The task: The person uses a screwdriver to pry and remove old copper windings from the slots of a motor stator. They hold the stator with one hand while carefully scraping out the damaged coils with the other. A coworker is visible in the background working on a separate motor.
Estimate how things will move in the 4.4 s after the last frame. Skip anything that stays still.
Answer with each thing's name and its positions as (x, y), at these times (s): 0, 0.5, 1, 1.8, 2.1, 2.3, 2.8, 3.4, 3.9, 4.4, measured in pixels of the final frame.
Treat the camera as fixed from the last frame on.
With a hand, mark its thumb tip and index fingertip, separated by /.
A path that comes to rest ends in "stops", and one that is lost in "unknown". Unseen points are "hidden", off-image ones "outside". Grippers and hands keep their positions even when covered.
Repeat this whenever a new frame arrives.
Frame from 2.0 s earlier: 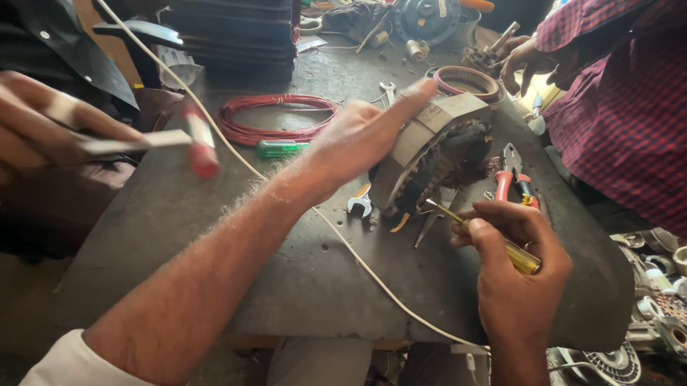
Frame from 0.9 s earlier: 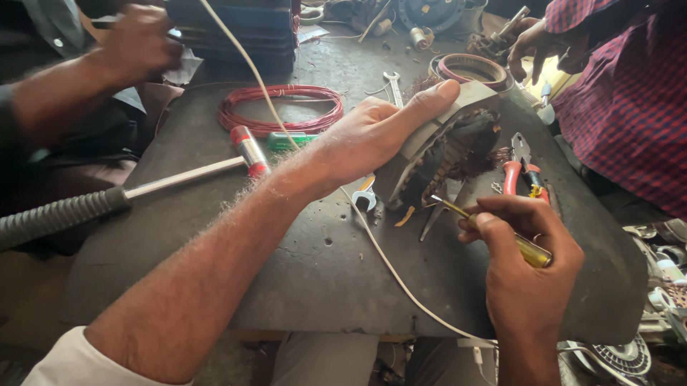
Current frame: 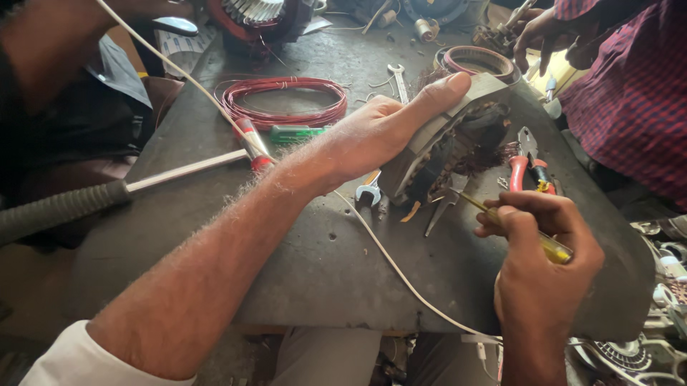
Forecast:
yellow-handled screwdriver: (517, 228) (517, 228) (505, 217) (521, 226) (515, 224) (506, 220) stops
left hand: (451, 84)/(454, 153) (452, 82)/(457, 145) (449, 87)/(458, 149) (443, 88)/(457, 133) (444, 89)/(458, 140) (444, 89)/(459, 141) (447, 85)/(463, 126) (408, 58)/(429, 135) (427, 76)/(437, 131) (430, 74)/(451, 106)
right hand: (513, 209)/(508, 196) (512, 208)/(506, 196) (501, 201)/(497, 191) (519, 204)/(518, 193) (509, 204)/(506, 192) (500, 201)/(497, 190) (497, 201)/(496, 189) (493, 206)/(488, 194) stops

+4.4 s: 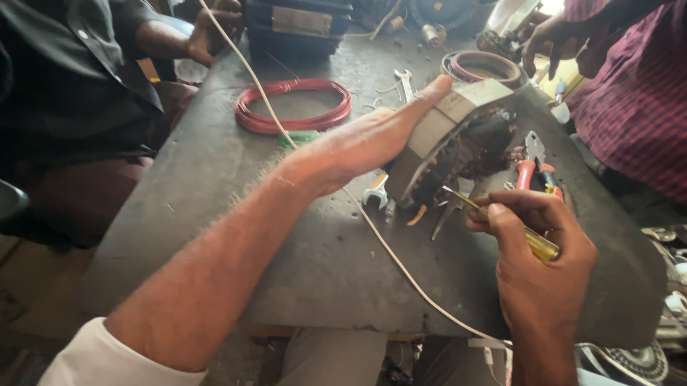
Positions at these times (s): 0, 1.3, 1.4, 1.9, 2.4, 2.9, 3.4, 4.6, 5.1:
motor stator with old copper windings: (452, 145) (461, 160) (462, 159) (459, 163) (456, 160) (471, 173) (460, 153) stops
yellow-handled screwdriver: (507, 227) (498, 231) (499, 230) (493, 231) (489, 225) (507, 237) (538, 231) (531, 234) (522, 231)
left hand: (438, 83)/(459, 114) (419, 158)/(416, 151) (419, 158)/(417, 151) (421, 159)/(417, 152) (422, 134)/(419, 121) (409, 98)/(407, 89) (484, 112)/(466, 157) (479, 114)/(435, 180) (495, 109)/(465, 167)
right hand: (500, 209)/(496, 199) (497, 216)/(485, 202) (498, 215)/(490, 202) (492, 213)/(481, 203) (486, 212)/(478, 201) (507, 217)/(503, 209) (528, 207)/(529, 196) (522, 212)/(522, 198) (507, 210)/(505, 201)

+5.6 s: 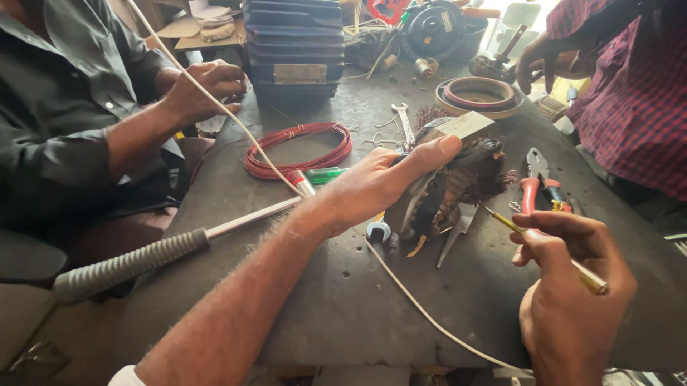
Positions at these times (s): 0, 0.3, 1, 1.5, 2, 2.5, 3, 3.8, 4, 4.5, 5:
motor stator with old copper windings: (449, 177) (448, 179) (450, 192) (449, 194) (445, 184) (448, 182) (449, 191) (423, 194) (418, 195) stops
yellow-handled screwdriver: (552, 252) (549, 258) (470, 238) (465, 229) (482, 234) (475, 240) (466, 222) (535, 207) (511, 211) (506, 203) (510, 198)
left hand: (449, 144)/(448, 192) (443, 148)/(444, 199) (449, 158)/(449, 202) (445, 166)/(442, 203) (440, 153)/(434, 183) (449, 160)/(422, 179) (448, 149)/(441, 202) (413, 161)/(424, 173) (417, 173)/(408, 152) (428, 189)/(434, 123) (428, 156)/(440, 128)
right hand: (534, 231)/(540, 216) (530, 217)/(527, 209) (470, 244)/(465, 203) (468, 231)/(463, 189) (461, 216)/(476, 208) (454, 232)/(465, 223) (449, 206)/(462, 194) (485, 190)/(557, 126) (475, 192)/(525, 128) (472, 182)/(536, 118) (478, 188)/(514, 123)

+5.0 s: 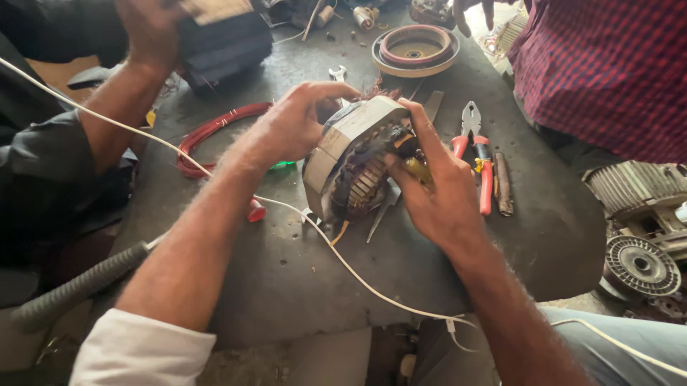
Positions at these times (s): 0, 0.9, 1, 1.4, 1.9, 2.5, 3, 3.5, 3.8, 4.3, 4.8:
motor stator with old copper windings: (357, 161) (363, 161) (364, 161) (364, 160) (363, 166) (362, 175) (362, 170) (369, 171) (374, 165) (367, 162) (347, 156)
left hand: (350, 131)/(359, 101) (357, 180)/(345, 166) (353, 173)/(332, 162) (352, 165)/(351, 146) (353, 173)/(353, 153) (357, 170)/(374, 139) (359, 146)/(378, 136) (360, 157)/(366, 133) (337, 124)/(345, 118) (281, 195)/(267, 156) (346, 207)/(289, 144)
right hand: (387, 162)/(408, 98) (386, 160)/(411, 99) (386, 163)/(410, 100) (386, 163)/(410, 100) (387, 169)/(410, 106) (391, 167)/(414, 100) (392, 169)/(417, 103) (400, 161)/(424, 95) (400, 165)/(423, 100) (392, 164)/(414, 97) (420, 134)/(429, 118)

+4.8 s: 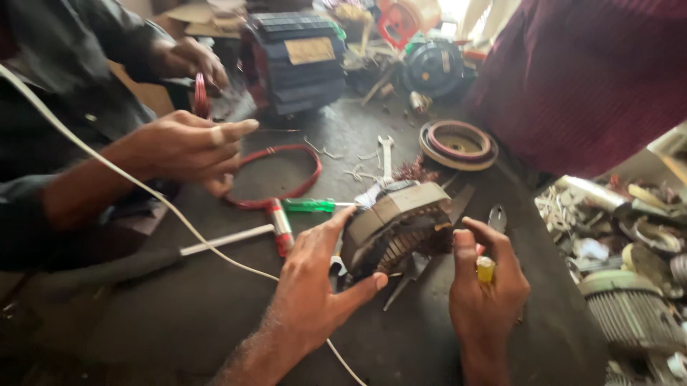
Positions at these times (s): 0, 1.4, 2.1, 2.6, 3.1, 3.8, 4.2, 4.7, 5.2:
motor stator with old copper windings: (397, 232) (384, 224) (390, 226) (394, 227) (394, 228) (378, 222) stops
yellow-handled screwdriver: hidden (419, 312) (409, 312) (403, 303) (416, 308) (408, 290) (385, 289) (392, 292) outside
left hand: (384, 276)/(349, 203) (377, 262)/(341, 181) (366, 271)/(334, 187) (369, 270)/(336, 191) (356, 254)/(337, 193) (339, 237)/(330, 197) (339, 236)/(331, 196) (342, 238)/(329, 196) (347, 241)/(334, 198)
right hand: (463, 232)/(473, 220) (413, 303)/(416, 297) (400, 298)/(402, 292) (391, 300)/(399, 283) (408, 298)/(406, 291) (391, 291)/(391, 280) (367, 292)/(372, 269) (376, 296)/(361, 277) outside/(433, 378)

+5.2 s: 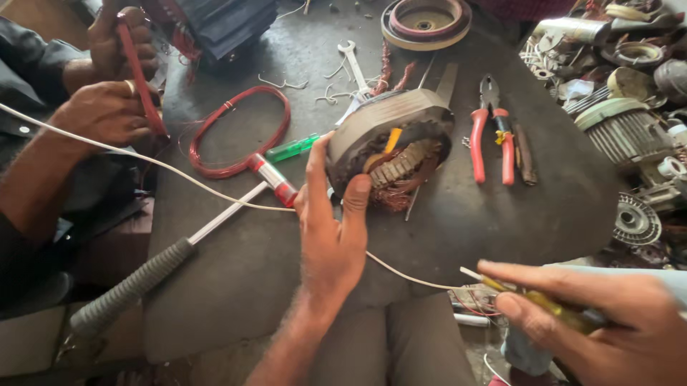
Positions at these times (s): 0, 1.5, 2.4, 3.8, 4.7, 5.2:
motor stator with old copper windings: (389, 146) (393, 144) (394, 146) (401, 154) (393, 147) (393, 144)
yellow-handled screwdriver: (531, 300) (449, 177) (449, 177) (449, 177) (447, 181) (503, 144)
left hand: (364, 177)/(328, 135) (366, 177)/(326, 136) (370, 177)/(330, 135) (473, 340)/(468, 295) (381, 193)/(304, 133) (382, 198)/(311, 133)
right hand: (511, 304)/(490, 267) (491, 223)/(526, 268) (459, 272)/(489, 281) (465, 314)/(465, 324) (429, 195)/(447, 171) (504, 176)/(498, 168)

